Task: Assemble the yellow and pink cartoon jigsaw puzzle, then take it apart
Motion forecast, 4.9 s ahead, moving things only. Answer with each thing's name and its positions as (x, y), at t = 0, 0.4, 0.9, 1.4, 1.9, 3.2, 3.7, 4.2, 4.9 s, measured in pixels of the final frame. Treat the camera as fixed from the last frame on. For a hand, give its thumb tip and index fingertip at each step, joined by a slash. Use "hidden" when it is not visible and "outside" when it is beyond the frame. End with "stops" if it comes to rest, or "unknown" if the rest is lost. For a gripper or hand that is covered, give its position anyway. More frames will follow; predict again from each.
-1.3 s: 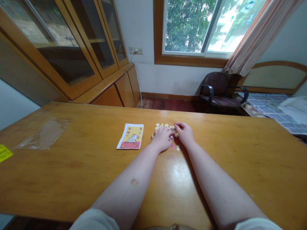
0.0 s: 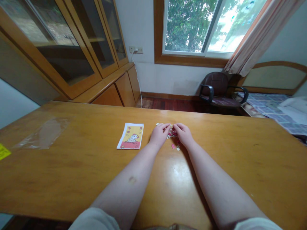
pile of yellow and pink jigsaw pieces: (172, 134) (171, 134) (172, 132) (173, 133) (171, 135) (165, 133) stops
left hand: (170, 127)/(171, 125) (170, 129)/(171, 122) (171, 134)/(172, 131) (173, 136)/(174, 136) (167, 127)/(171, 125) (160, 133)/(161, 129) (164, 133)/(164, 128) (162, 133)/(163, 127) (160, 134)/(163, 128)
right hand: (173, 125)/(173, 130) (171, 126)/(170, 126) (177, 123)/(176, 129) (183, 120)/(180, 125) (184, 120)/(180, 125) (170, 127)/(169, 129) (167, 131)/(168, 134) (168, 130)/(168, 133) (166, 134)/(167, 128)

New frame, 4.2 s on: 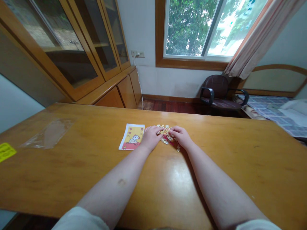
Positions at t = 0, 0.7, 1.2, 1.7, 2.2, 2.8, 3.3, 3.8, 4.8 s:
pile of yellow and pink jigsaw pieces: (166, 135) (166, 136) (167, 136) (169, 138) (170, 143) (170, 142) (169, 143) (166, 144) (166, 146)
left hand: (163, 134)/(164, 129) (161, 135)/(164, 130) (169, 142)/(164, 126) (168, 142)/(168, 131) (174, 150)/(173, 137) (174, 151)/(169, 129) (183, 164)/(184, 149) (173, 148)/(175, 147) (174, 148)/(176, 149)
right hand: (169, 131)/(169, 134) (167, 135)/(168, 129) (169, 130)/(167, 129) (170, 127)/(166, 128) (168, 129)/(165, 127) (171, 126)/(167, 126) (193, 120)/(185, 122) (190, 120)/(183, 123) (183, 121)/(178, 125)

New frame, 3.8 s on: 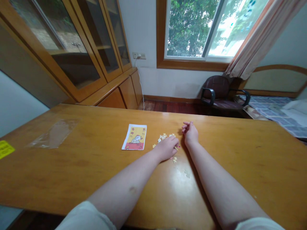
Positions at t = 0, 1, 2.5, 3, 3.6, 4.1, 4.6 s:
left hand: (175, 148)/(177, 147) (176, 148)/(178, 149) (174, 152)/(168, 133) (174, 150)/(167, 134) (169, 143)/(169, 136) (155, 130)/(156, 125) (158, 134)/(152, 124)
right hand: (192, 121)/(185, 123) (185, 121)/(179, 125) (169, 137)/(167, 135) (170, 135)/(167, 132) (169, 132)/(167, 130) (179, 131)/(178, 124) (175, 134)/(181, 124)

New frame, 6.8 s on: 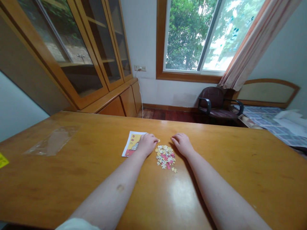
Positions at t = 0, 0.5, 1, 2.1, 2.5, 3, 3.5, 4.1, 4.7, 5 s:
yellow jigsaw piece: (159, 141) (167, 136) (170, 134) stops
left hand: (157, 141)/(159, 142) (157, 142)/(161, 144) (155, 142)/(160, 140) (156, 141)/(159, 142) (155, 141)/(160, 139) (158, 142)/(160, 142) (157, 141)/(159, 140) (157, 143)/(163, 142) (159, 146)/(167, 144) (160, 146)/(167, 145)
right hand: (172, 138)/(172, 139) (170, 141)/(168, 138) (167, 146)/(165, 141) (171, 140)/(168, 139) (170, 142)/(168, 138) (168, 144)/(166, 139) (170, 143)/(167, 144) (170, 143)/(167, 145) (171, 146)/(167, 146) (172, 143)/(168, 143)

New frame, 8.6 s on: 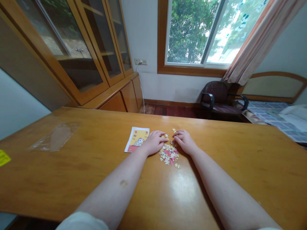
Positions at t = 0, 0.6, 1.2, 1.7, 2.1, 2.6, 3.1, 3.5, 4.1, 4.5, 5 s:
left hand: (163, 142)/(169, 141) (163, 141)/(168, 140) (161, 139)/(166, 137) (162, 140)/(167, 136) (159, 137)/(164, 135) (160, 138)/(165, 140) (161, 140)/(168, 141) (158, 137)/(163, 136) (158, 139)/(161, 144) (160, 145)/(163, 145) (159, 147)/(163, 145)
right hand: (174, 137)/(172, 142) (172, 139)/(173, 141) (172, 141)/(169, 143) (176, 134)/(174, 136) (175, 135)/(174, 132) (169, 146)/(167, 145) (174, 140)/(171, 141) (171, 146)/(166, 145) (174, 140)/(173, 141) (177, 138)/(175, 139) (177, 138)/(174, 140)

